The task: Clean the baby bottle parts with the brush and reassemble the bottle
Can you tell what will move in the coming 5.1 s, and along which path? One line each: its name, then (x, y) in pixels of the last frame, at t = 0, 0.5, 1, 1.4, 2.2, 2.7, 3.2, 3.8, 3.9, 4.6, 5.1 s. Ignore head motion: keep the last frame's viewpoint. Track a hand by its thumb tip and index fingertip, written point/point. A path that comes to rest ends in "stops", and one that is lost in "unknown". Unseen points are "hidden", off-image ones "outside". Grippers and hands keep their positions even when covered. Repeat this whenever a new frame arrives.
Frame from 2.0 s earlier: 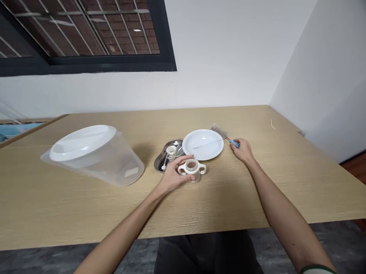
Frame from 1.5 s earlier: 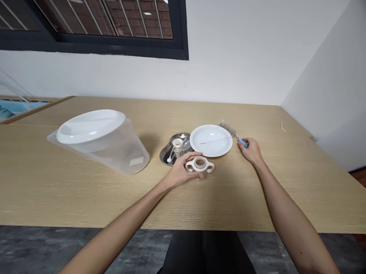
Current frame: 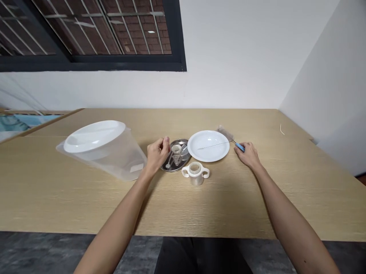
weighted straw with clear disc: (172, 160) (172, 160) (172, 160) (174, 159) (166, 143) (182, 148) (187, 149) (183, 149) (184, 150) (191, 159) (194, 165)
left hand: (168, 139)/(167, 150) (168, 141)/(169, 141) (177, 147)/(176, 144) (178, 148)/(176, 148) (167, 142)/(162, 133) (176, 147)/(171, 137) (182, 151)/(179, 141) (177, 151)/(173, 141) (179, 151)/(174, 142) (189, 163)/(187, 148) (195, 171)/(197, 156)

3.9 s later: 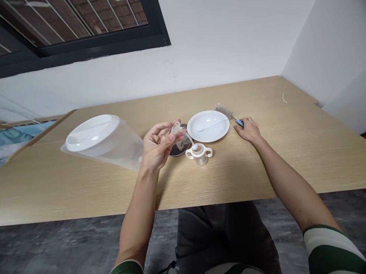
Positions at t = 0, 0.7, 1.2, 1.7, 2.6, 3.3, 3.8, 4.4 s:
weighted straw with clear disc: (180, 132) (189, 140) (195, 146) stops
left hand: (176, 135)/(171, 126) (189, 144)/(185, 131) (197, 151)/(197, 138) (197, 152)/(199, 141) (197, 153)/(199, 144) (186, 139)/(187, 132) (163, 123)/(167, 132) (177, 135)/(173, 138)

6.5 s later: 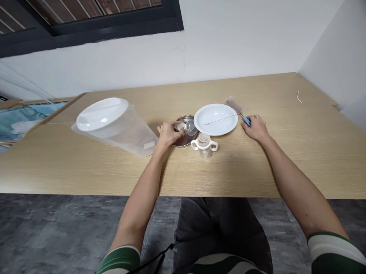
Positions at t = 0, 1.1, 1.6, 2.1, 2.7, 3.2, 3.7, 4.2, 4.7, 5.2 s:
white collar ring with nipple: (181, 127) (178, 120) (180, 118) (182, 118) (182, 119) (181, 117) (179, 118) (170, 116) (174, 119) (177, 120)
left hand: (184, 130)/(181, 124) (182, 126)/(177, 114) (189, 126)/(179, 110) (187, 126)/(177, 111) (187, 127)/(177, 112) (189, 126)/(177, 112) (189, 126)/(178, 112) (184, 126)/(165, 111) (188, 129)/(169, 116) (190, 131)/(171, 118)
right hand: (242, 123)/(245, 121) (241, 123)/(245, 120) (237, 106)/(238, 104) (181, 120)/(181, 117) (184, 120)/(180, 115) (183, 116)/(181, 113) (178, 116)/(178, 114) (176, 119)/(178, 113) (176, 122)/(180, 114) (177, 121)/(182, 114)

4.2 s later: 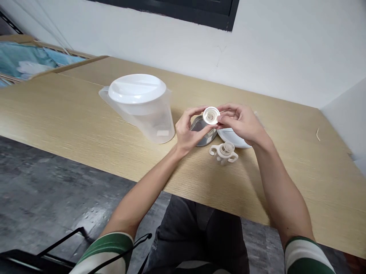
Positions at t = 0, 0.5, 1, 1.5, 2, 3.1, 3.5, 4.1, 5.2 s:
white collar ring with nipple: (211, 116) (214, 120) (215, 122) (214, 123) (214, 122) (216, 122) (217, 124) (219, 124) (228, 148)
left hand: (216, 129)/(204, 109) (217, 133)/(208, 115) (218, 136)/(208, 118) (217, 134)/(208, 119) (217, 137)/(205, 117) (221, 137)/(208, 117) (219, 136)/(210, 121) (225, 142)/(209, 119) (227, 159)/(231, 130)
right hand: (213, 120)/(215, 114) (212, 124)/(217, 116) (212, 122)/(217, 116) (212, 120)/(217, 117) (216, 128)/(217, 118) (215, 121)/(221, 118) (214, 120)/(220, 118) (220, 109)/(212, 121) (229, 155)/(220, 148)

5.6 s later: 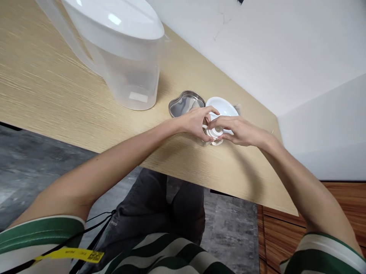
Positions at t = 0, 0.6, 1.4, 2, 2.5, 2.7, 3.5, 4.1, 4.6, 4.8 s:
baby bottle with white handles: (208, 137) (207, 139) (206, 138) (208, 138) (208, 138) (208, 139) (191, 98) (192, 101) (204, 117) (207, 120)
white collar ring with nipple: (216, 132) (214, 133) (215, 131) (217, 132) (215, 132) (215, 131) (195, 65) (198, 72) (214, 100) (216, 107)
clear plastic bottle cap: (194, 108) (194, 108) (194, 108) (194, 108) (194, 108) (194, 108) hidden hidden (240, 81) (247, 89)
left hand: (211, 140)/(219, 117) (211, 142)/(218, 120) (212, 143)/(219, 119) (210, 143)/(219, 120) (210, 147)/(219, 123) (209, 146)/(218, 123) (184, 71)/(202, 84) (186, 71)/(203, 82) (209, 114)/(210, 96) (211, 122)/(212, 101)
right hand: (217, 137)/(209, 133) (206, 131)/(213, 127) (212, 138)/(214, 130) (212, 133)/(212, 125) (213, 137)/(211, 127) (207, 131)/(216, 131) (215, 103)/(214, 106) (190, 103)/(191, 98) (246, 73)/(238, 83) (250, 81)/(241, 89)

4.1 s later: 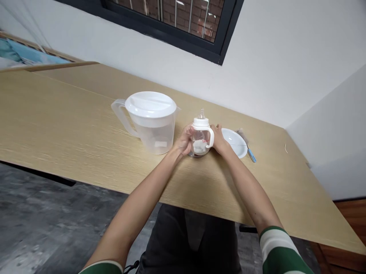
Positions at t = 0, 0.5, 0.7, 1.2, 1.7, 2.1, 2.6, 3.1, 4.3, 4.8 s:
baby bottle with white handles: (201, 140) (213, 148) (216, 150) (221, 154) (225, 162) (226, 166) stops
white collar ring with nipple: (201, 120) (218, 134) (221, 138) (225, 146) (230, 154) (232, 159) stops
clear plastic bottle cap: hidden (233, 120) (240, 124) (230, 143) (233, 152) (235, 158) (234, 157) stops
left hand: (194, 124)/(207, 123) (216, 146)/(214, 130) (219, 151)/(217, 133) (226, 157)/(223, 142) (231, 165)/(230, 152) (230, 169)/(230, 156) (229, 168)/(228, 156) (230, 170)/(229, 153) (223, 139)/(214, 148) (214, 142)/(206, 150)
right hand: (200, 137)/(200, 133) (234, 115)/(232, 119) (239, 119)/(236, 122) (228, 140)/(226, 141) (228, 159)/(229, 148) (229, 165)/(231, 154) (229, 163)/(232, 156) (273, 141)/(265, 142) (265, 146)/(260, 152) (260, 147)/(257, 149)

